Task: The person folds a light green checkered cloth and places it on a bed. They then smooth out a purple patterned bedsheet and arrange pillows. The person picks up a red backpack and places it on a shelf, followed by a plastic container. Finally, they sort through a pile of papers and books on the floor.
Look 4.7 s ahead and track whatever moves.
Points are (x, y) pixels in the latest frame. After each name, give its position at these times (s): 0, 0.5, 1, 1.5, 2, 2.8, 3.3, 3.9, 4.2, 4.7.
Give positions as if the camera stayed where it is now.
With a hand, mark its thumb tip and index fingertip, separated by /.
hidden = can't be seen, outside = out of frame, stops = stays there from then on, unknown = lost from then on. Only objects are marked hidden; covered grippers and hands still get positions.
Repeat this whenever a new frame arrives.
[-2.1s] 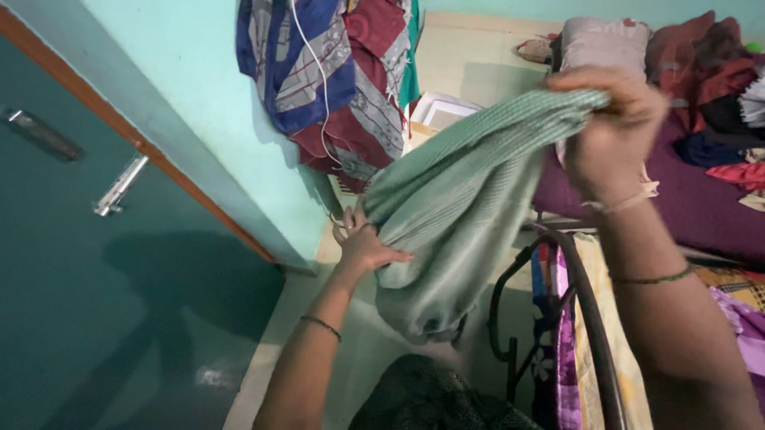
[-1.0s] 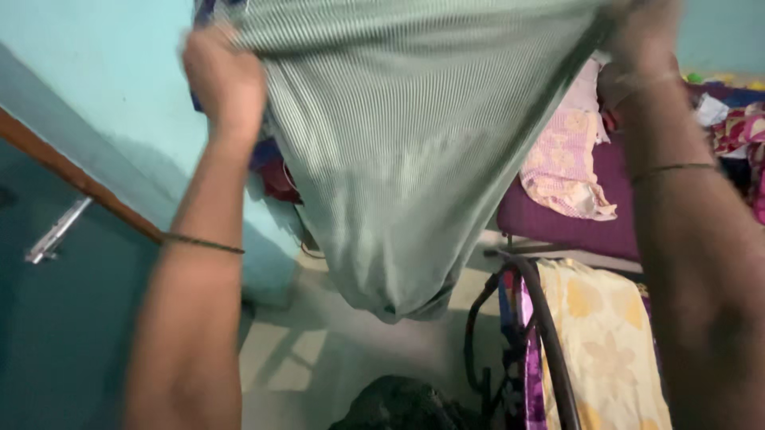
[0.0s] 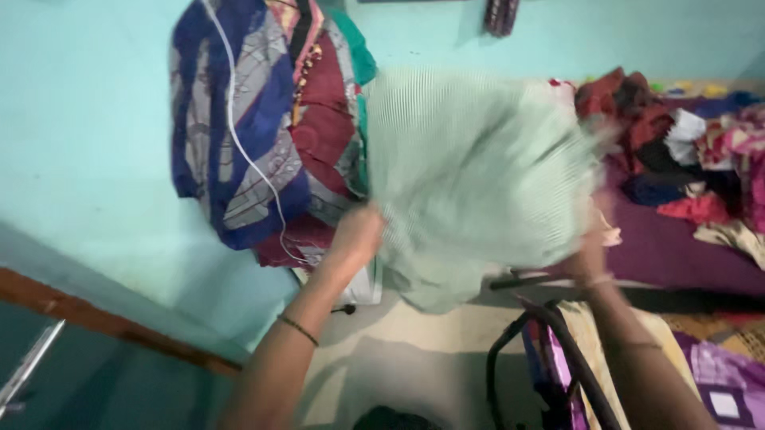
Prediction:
light green checkered cloth: (478, 179) (448, 221) (461, 182) (441, 276) (477, 233) (645, 50) (718, 58) (622, 152) (601, 176) (629, 164)
left hand: (374, 232)/(376, 215) (334, 174)/(346, 156) (299, 110)/(301, 94) (335, 213)/(381, 217) (394, 144)/(383, 129) outside outside (536, 131)/(542, 128) (521, 152)/(527, 149) (591, 151)/(595, 135)
right hand: (559, 232)/(557, 208) (607, 169)/(613, 154) (622, 127)/(615, 123) (552, 244)/(520, 248) (586, 158)/(578, 152) outside outside (617, 235)/(625, 231) (594, 256)/(594, 255) (675, 204)/(699, 217)

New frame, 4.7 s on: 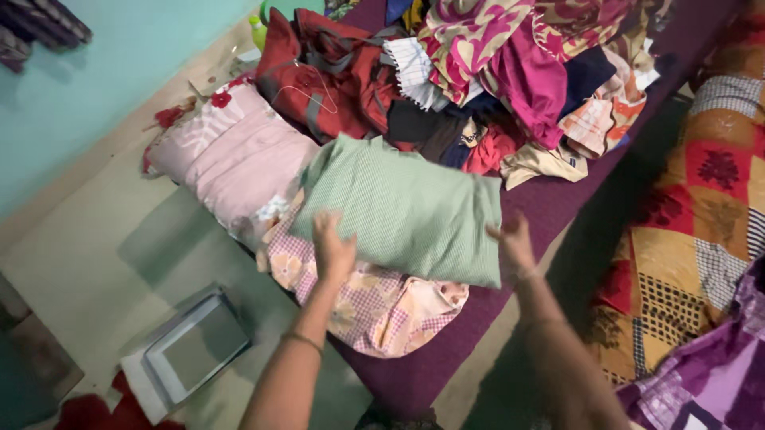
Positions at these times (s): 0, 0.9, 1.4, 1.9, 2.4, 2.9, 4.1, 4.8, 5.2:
light green checkered cloth: (406, 213) (370, 193) (364, 189) (382, 252) (551, 328) outside outside outside hidden
left hand: (354, 236)/(339, 212) (406, 256)/(385, 248) (347, 315)/(350, 313) (327, 250)/(362, 248) (508, 307)/(501, 292) outside outside outside outside
right hand: (487, 225)/(513, 212) (381, 215)/(380, 219) (348, 238)/(343, 208) (415, 305)/(395, 287) outside/(580, 380) outside outside unknown

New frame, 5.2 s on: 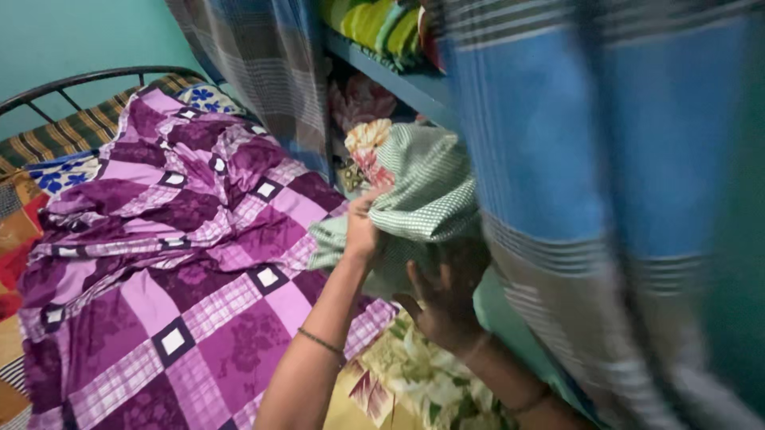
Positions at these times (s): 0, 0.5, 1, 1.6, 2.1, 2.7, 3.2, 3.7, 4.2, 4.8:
light green checkered cloth: (418, 203) (388, 168) (388, 168) (430, 173) (450, 189) hidden hidden hidden hidden hidden
blue and grey striped curtain: (586, 179) (509, 115) (255, 101) (287, 90) (374, 97) (381, 183) stops
left hand: (391, 204)/(396, 192) (484, 192)/(449, 143) (251, 179)/(257, 171) (315, 214)/(308, 192) (364, 231)/(362, 201) (408, 326)/(407, 314) outside outside outside outside
right hand: (401, 295)/(412, 260) (460, 171)/(467, 159) (378, 276)/(374, 261) (462, 122)/(471, 117) (393, 229)/(429, 194) (436, 262)/(445, 240) (420, 410)/(410, 359) (412, 408)/(404, 354) outside outside

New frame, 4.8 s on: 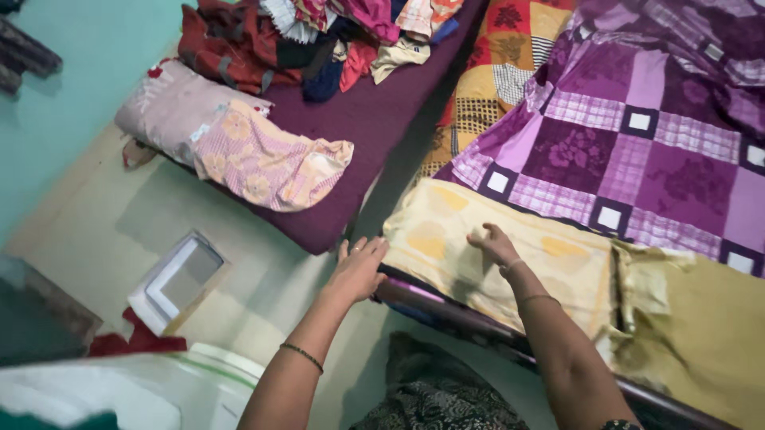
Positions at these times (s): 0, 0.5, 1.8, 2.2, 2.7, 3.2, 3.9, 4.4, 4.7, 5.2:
purple patterned bedsheet: (633, 119) (633, 119) (633, 119) (633, 119) (633, 119) (633, 119) (619, 125) (602, 89) (602, 71) (602, 71)
left hand: (382, 279)/(384, 243) (367, 238)/(369, 217) (364, 236)/(361, 233) (393, 208)/(401, 196) (436, 135)/(439, 135) (474, 138)/(475, 127) (419, 98)/(413, 92) (435, 177)/(426, 173) (400, 173)/(399, 168) (446, 104)/(453, 94)
right hand: (467, 239)/(483, 227) (398, 270)/(424, 224) (417, 304)/(418, 283) (420, 289)/(419, 278) (486, 199)/(501, 192) (511, 178)/(532, 172) (489, 215)/(517, 198) (423, 180)/(451, 174) (422, 204)/(422, 204) (488, 109)/(497, 109)

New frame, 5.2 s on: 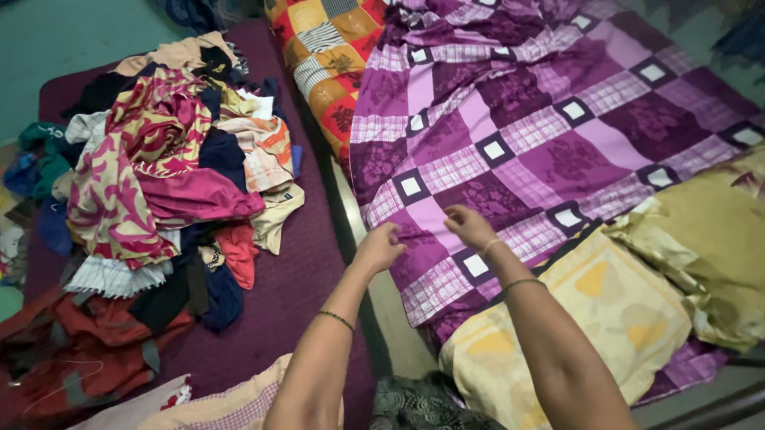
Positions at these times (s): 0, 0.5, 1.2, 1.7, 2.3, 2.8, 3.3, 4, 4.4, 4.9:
purple patterned bedsheet: (526, 137) (526, 137) (526, 137) (485, 71) (452, 52) (530, 149) (530, 149) (530, 149) (479, 63) (459, 55)
left hand: (404, 248)/(397, 231) (407, 209)/(405, 191) (381, 130)/(376, 118) (379, 104)/(353, 97) (289, 104)/(275, 101) (395, 119)/(399, 107) (367, 93)/(371, 82) (340, 70)/(341, 63) (358, 55)/(354, 44) (328, 17)/(322, 16)
right hand: (444, 224)/(442, 214) (464, 166)/(466, 166) (464, 141)/(464, 139) (420, 153)/(422, 148) (386, 155)/(393, 149) (417, 103)/(421, 97) (441, 95)/(446, 92) (385, 94)/(390, 91) (386, 100)/(402, 89) (383, 118)/(399, 97)

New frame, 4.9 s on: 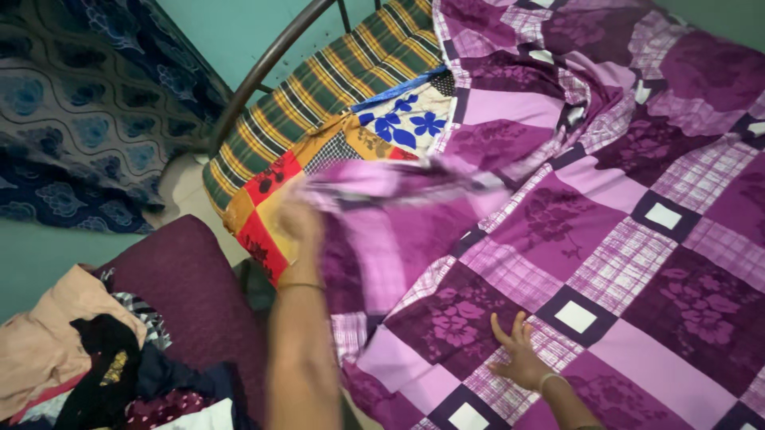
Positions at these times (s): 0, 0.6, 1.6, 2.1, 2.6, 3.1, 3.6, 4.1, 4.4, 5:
purple patterned bedsheet: (574, 227) (529, 235) stops
left hand: (328, 208)/(316, 204) (305, 341)/(282, 323) (347, 256)/(349, 211) (398, 234)/(415, 184) (326, 167)/(349, 130) (305, 162)/(331, 130) (305, 99)/(329, 71) (277, 57)/(306, 38) (286, 57)/(318, 37) (361, 62)/(387, 50)
right hand: (488, 372)/(493, 316) (493, 360)/(495, 307) (456, 214)/(477, 183) (479, 186)/(505, 186) (434, 167)/(452, 179) (425, 161)/(441, 175) (412, 135)/(422, 147) (336, 130)/(355, 142) (338, 134)/(358, 145) (349, 131)/(371, 145)

